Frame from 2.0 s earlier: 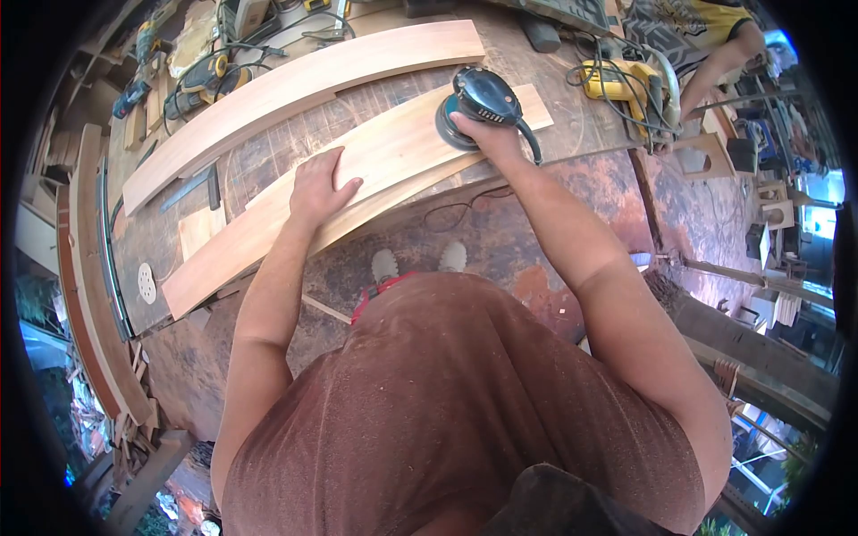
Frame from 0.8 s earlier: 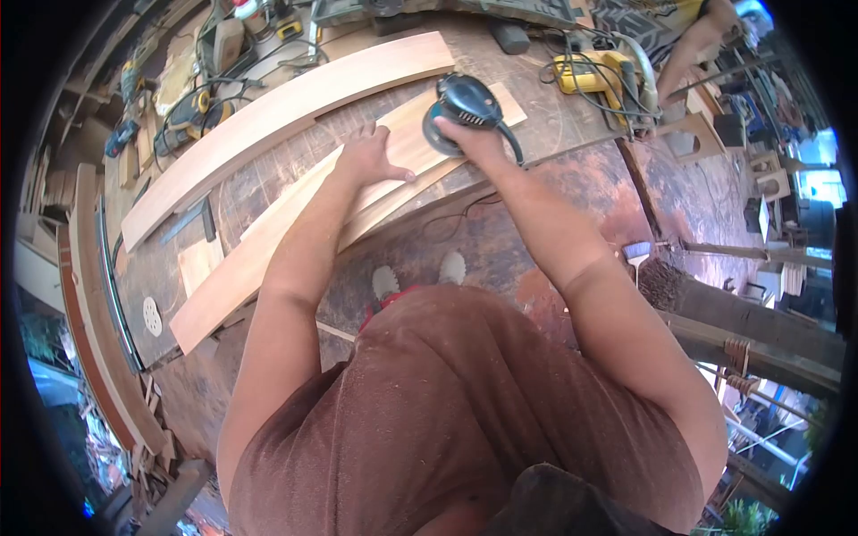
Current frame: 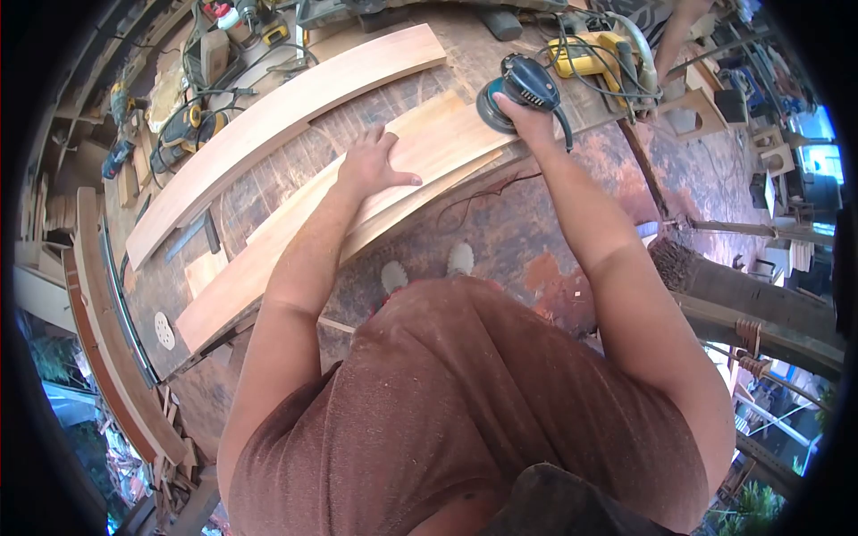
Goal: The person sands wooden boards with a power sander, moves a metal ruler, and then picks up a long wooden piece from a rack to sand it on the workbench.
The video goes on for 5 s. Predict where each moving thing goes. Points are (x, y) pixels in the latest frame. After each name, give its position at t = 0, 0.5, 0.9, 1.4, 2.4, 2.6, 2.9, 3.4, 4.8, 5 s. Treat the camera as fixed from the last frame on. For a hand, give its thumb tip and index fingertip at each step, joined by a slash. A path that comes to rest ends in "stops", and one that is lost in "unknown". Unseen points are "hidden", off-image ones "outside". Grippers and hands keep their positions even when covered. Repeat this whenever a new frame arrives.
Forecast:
teal and black orbital sander: (520, 91) (469, 103) (453, 102) (533, 84) (422, 116) (460, 103) (434, 119) (353, 149) (510, 86) (499, 92)
left hand: (416, 181)/(391, 135) (417, 173)/(390, 136) (416, 175)/(385, 138) (416, 174)/(386, 135) (353, 194)/(322, 169) (355, 195)/(327, 169) (398, 189)/(367, 129) (385, 181)/(356, 143) (500, 126)/(475, 87) (391, 180)/(364, 151)
right hand: (497, 91)/(511, 81) (444, 113)/(458, 98) (428, 115)/(440, 99) (504, 85)/(519, 76) (394, 129)/(408, 113) (428, 112)/(444, 100) (406, 133)/(421, 111) (345, 181)/(353, 136) (492, 59)/(494, 40) (486, 62)/(492, 45)

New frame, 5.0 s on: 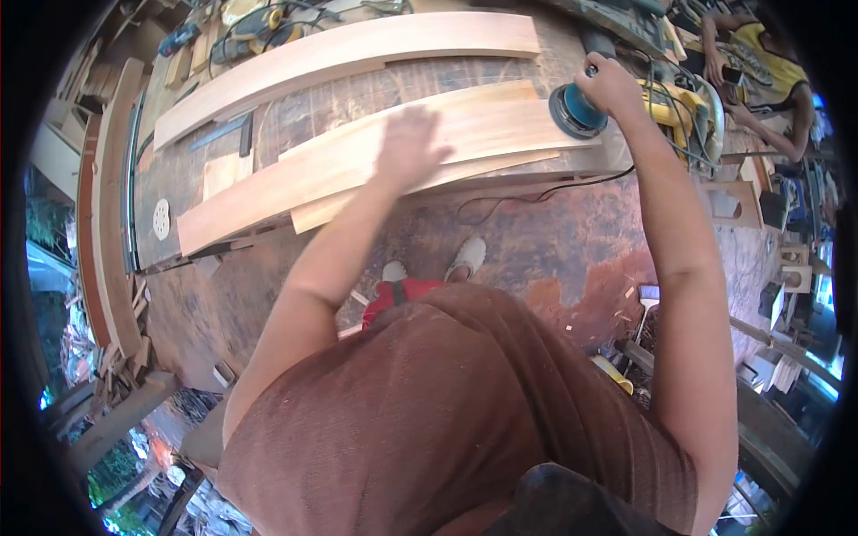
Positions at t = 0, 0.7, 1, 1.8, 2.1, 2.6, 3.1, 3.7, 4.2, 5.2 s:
teal and black orbital sander: (579, 105) (404, 125) (352, 140) (396, 116) (456, 107) (543, 103) (597, 109) (477, 127) (340, 173) (337, 166)
left hand: (449, 144)/(432, 108) (243, 187)/(232, 178) stops
right hand: (578, 72)/(587, 60) (389, 92)/(404, 73) (331, 112)/(344, 85) (376, 79)/(396, 59) (443, 66)/(464, 53) (542, 62)/(562, 53) (602, 70)/(620, 64) (471, 92)/(489, 78) (322, 145)/(340, 124) (312, 137)/(330, 110)

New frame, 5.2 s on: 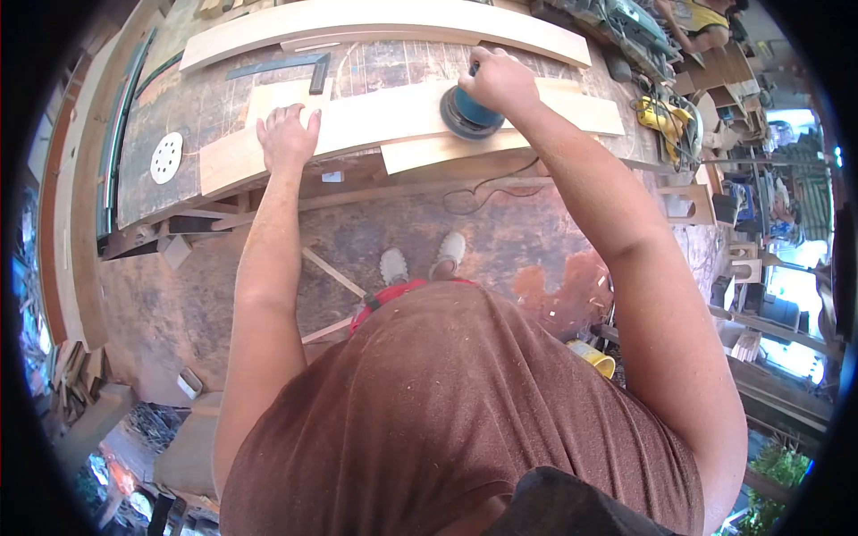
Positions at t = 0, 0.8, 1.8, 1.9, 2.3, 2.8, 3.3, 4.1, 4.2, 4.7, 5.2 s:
teal and black orbital sander: (472, 106) (527, 103) (484, 99) (493, 101) (526, 105) (563, 110) (538, 109) (465, 98) (476, 99) (522, 98) (569, 103)
right hand: (464, 72)/(475, 57) (522, 70)/(535, 55) (476, 63)/(485, 44) (484, 65)/(496, 47) (521, 69)/(533, 56) (566, 79)/(577, 68) (538, 75)/(548, 64) (458, 74)/(460, 64) (464, 77)/(465, 67) (528, 81)/(519, 73) (570, 85)/(565, 72)

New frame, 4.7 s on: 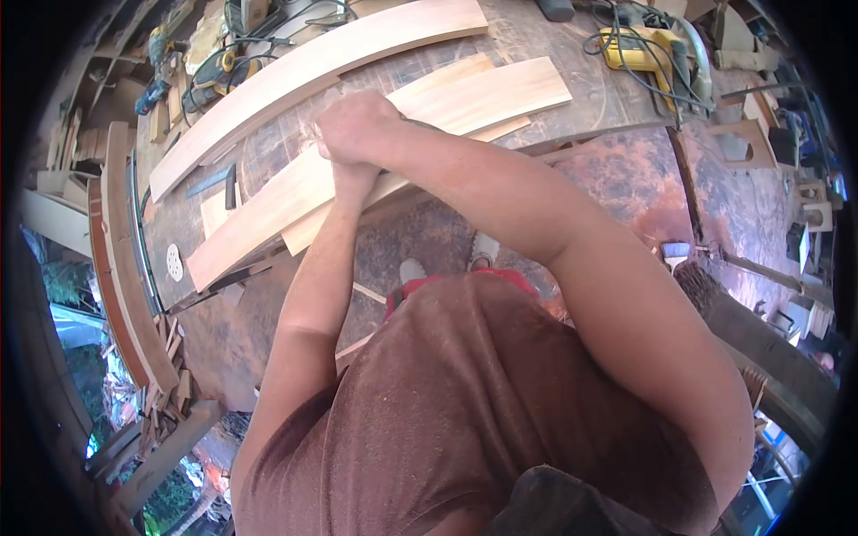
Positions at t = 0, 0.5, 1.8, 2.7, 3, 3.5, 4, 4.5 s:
teal and black orbital sander: (359, 145) (426, 113) (545, 70) (298, 191) (255, 225) (216, 250) (248, 220) (325, 164)
left hand: (388, 137)/(369, 116) (457, 109)/(433, 82) (568, 89)/(534, 57) (325, 196)/(293, 171) (278, 223)/(253, 203) (231, 244)/(215, 234) (270, 213)/(244, 200) (329, 170)/(303, 145)
right hand: (331, 140)/(332, 126) (394, 102)/(396, 82) (520, 47)/(524, 30) (262, 193)/(265, 167) (224, 234)/(226, 211) (192, 261)/(190, 241) (215, 232)/(214, 209) (288, 160)/(288, 136)

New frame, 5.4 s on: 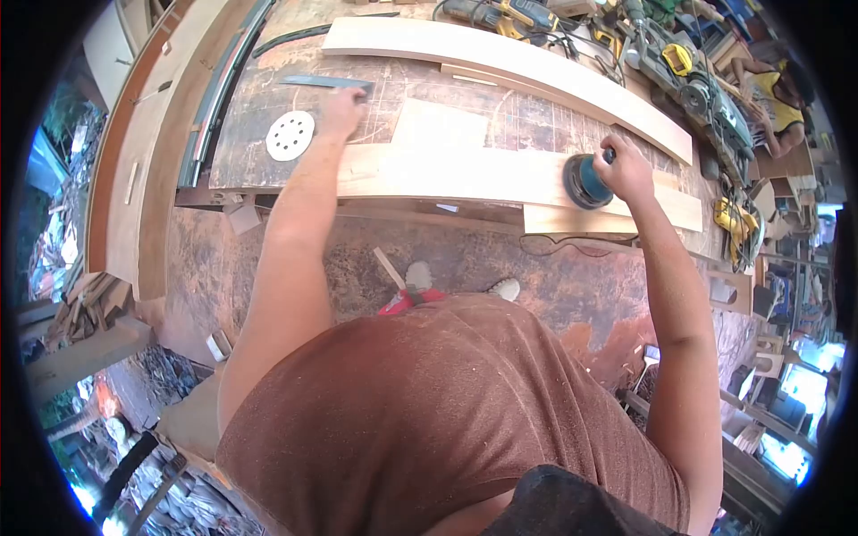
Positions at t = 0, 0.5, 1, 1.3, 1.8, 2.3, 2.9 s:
teal and black orbital sander: (591, 178) (514, 158) (489, 153) (535, 155) (605, 166) (584, 174) (467, 156)
metal try square ruler: (334, 83) (317, 78) stops
left hand: (365, 102)/(362, 90) (468, 186)/(453, 133) (507, 161)/(485, 130) (550, 165)/(522, 133) (616, 185)/(594, 147) (563, 193)/(551, 146) (370, 197)/(333, 147)
right hand: (599, 151)/(606, 143) (509, 129)/(519, 116) (471, 130)/(472, 112) (522, 135)/(522, 116) (600, 147)/(602, 127) (581, 148)/(587, 135) (455, 133)/(461, 115)

